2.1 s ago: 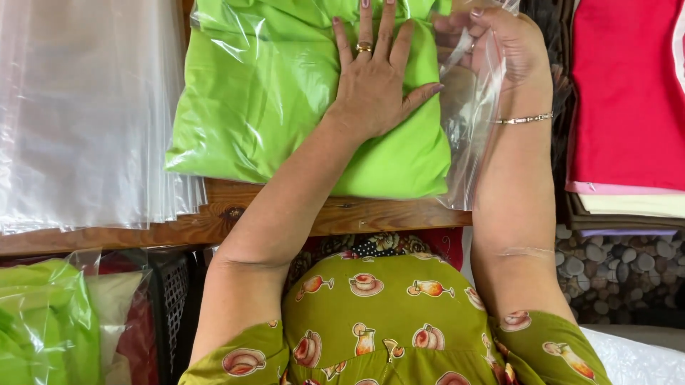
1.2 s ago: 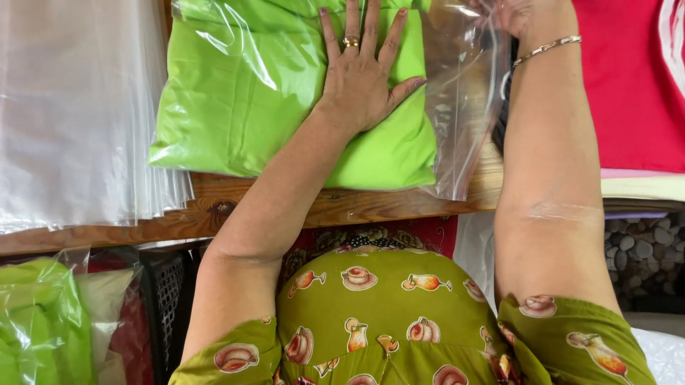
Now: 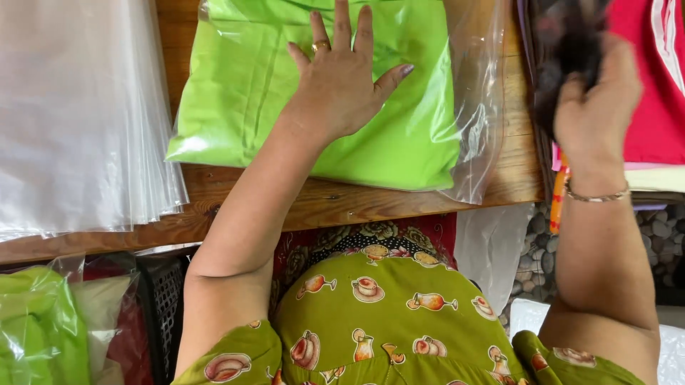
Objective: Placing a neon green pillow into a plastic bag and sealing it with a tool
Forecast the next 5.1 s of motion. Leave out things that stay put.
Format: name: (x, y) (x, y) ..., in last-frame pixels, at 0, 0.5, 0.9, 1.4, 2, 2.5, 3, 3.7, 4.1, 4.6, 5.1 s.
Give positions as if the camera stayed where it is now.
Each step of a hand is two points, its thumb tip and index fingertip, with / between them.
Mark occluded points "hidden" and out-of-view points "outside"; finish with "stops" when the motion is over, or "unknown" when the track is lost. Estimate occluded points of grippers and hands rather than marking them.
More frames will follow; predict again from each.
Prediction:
neon green pillow in clear plastic bag: (319, 75) (321, 77) (333, 70) (344, 72) (352, 79) (362, 77) (386, 72) (389, 71) (395, 70) (350, 62) (323, 79)
black feather duster with orange handle: (565, 75) (420, 62) (365, 118) (349, 80) (456, 26) (488, 60) (399, 112) (424, 103) (408, 114) (424, 108) (526, 62)
left hand: (409, 62)/(361, 5) (395, 102)/(374, 43) (399, 105)/(389, 49) (413, 120)/(391, 91) (422, 111)/(391, 59) (357, 93)/(332, 68) (340, 69)/(317, 68) (382, 82)/(339, 22) (376, 100)/(337, 54) (323, 83)/(288, 7) (350, 109)/(295, 64)
right hand: (582, 79)/(595, 33) (457, 79)/(442, 55) (418, 108)/(394, 99) (388, 72)/(364, 73) (461, 43)/(450, 11) (506, 82)/(498, 60) (424, 153)/(421, 126) (449, 137)/(449, 122) (435, 138)/(435, 125) (458, 141)/(455, 123) (521, 99)/(533, 68)

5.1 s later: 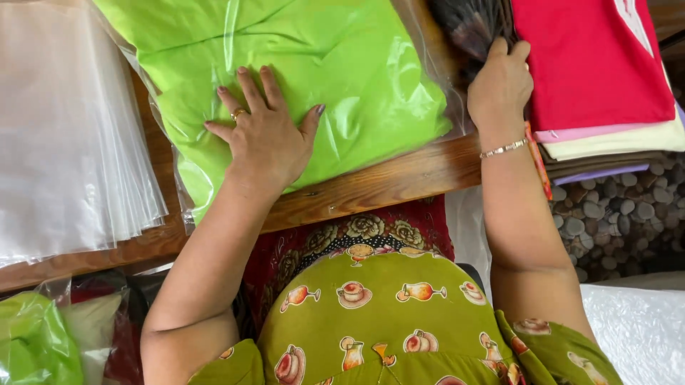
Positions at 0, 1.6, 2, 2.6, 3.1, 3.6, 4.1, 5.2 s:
neon green pillow in clear plastic bag: (289, 80) (284, 115) (286, 107) (293, 110) (286, 101) (287, 91) (287, 92) (290, 112)
black feather duster with orange handle: (490, 43) (478, 57) stops
right hand: (492, 80)/(499, 48) (405, 127)/(402, 104) (406, 154)/(402, 134) (436, 117)/(433, 121) (436, 104)/(425, 94) (401, 106)/(393, 58) (433, 91)/(426, 81) (442, 97)/(448, 110)

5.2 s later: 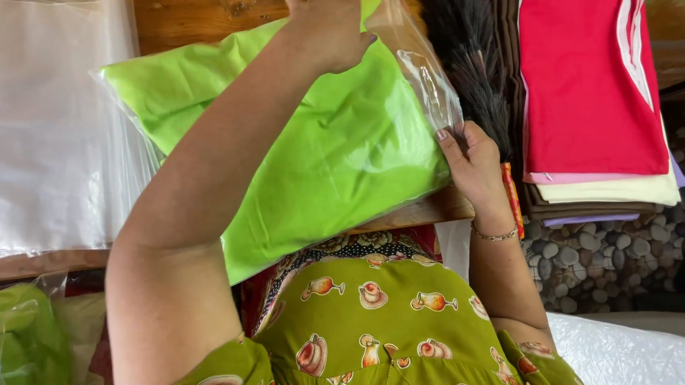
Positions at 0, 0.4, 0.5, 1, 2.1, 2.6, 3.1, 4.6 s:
neon green pillow in clear plastic bag: (294, 134) (291, 131) (285, 131) (283, 122) (281, 108) (281, 108) (280, 130) (283, 111)
left hand: (378, 35)/outside (377, 2)/outside (370, 9)/outside outside/(346, 19) unknown
right hand: (442, 133)/(448, 145) (457, 134)/(456, 143) (454, 133)/(455, 154) (452, 132)/(456, 144) (325, 160)/(341, 93) (325, 161)/(339, 98) (327, 159)/(341, 100) (294, 213)/(274, 160)

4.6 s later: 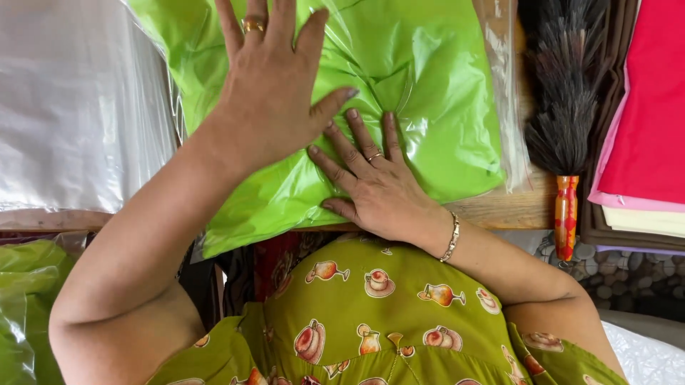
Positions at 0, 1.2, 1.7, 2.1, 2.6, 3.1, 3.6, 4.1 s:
left hand: (359, 89)/(321, 7) (329, 174)/(313, 96) outside/(475, 6) outside (466, 7)/outside (471, 16)/outside (457, 33)/outside outside
right hand: (324, 206)/(308, 147) (355, 129)/(377, 58) (358, 129)/(380, 67) (363, 128)/(386, 59) (466, 87)/(470, 60) outside outside outside

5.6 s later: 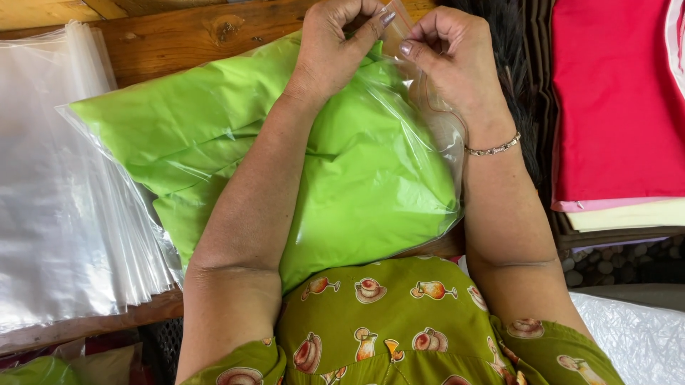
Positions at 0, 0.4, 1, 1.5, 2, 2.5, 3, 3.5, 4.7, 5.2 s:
left hand: (391, 13)/(381, 34) (391, 11)/(378, 36) (393, 19)/(389, 37) (400, 24)/(390, 38) (402, 23)/(390, 42) (396, 24)/(393, 33) (390, 35)/(389, 38) (389, 15)/(375, 29) (388, 13)/(385, 20) (388, 12)/(387, 19)
right hand: (402, 48)/(409, 45) (400, 38)/(406, 32) (394, 41)/(402, 31) (398, 45)/(399, 40) (396, 41)/(399, 38) (393, 47)/(395, 32) (396, 46)/(396, 44) (395, 57)/(401, 53) (409, 72)/(428, 66) (412, 72)/(416, 63)

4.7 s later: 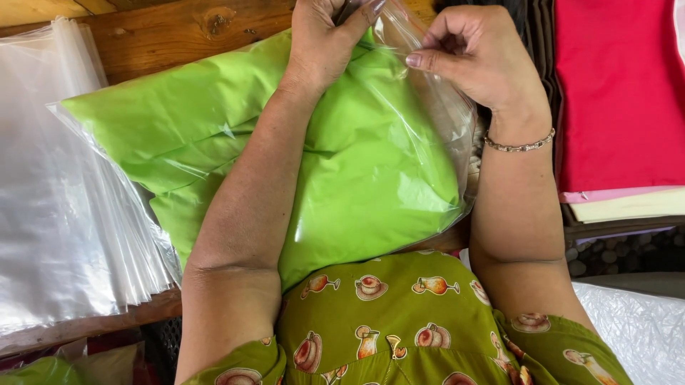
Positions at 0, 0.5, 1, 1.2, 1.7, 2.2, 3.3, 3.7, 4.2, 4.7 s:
left hand: (382, 1)/(379, 8) outside/(381, 7) outside/(373, 4) (380, 1)/(376, 4) (379, 5)/outside (381, 6)/(372, 7) (384, 10)/(376, 16) (388, 14)/(385, 20) (390, 19)/(373, 37) (392, 13)/outside
right hand: (405, 62)/(425, 56) (408, 63)/(412, 53) (403, 55)/(412, 46) (403, 58)/(418, 51) (407, 58)/(421, 47) (406, 56)/(409, 45) (411, 55)/(410, 54) (395, 64)/(394, 38) (403, 44)/(410, 46) (402, 40)/(408, 43)

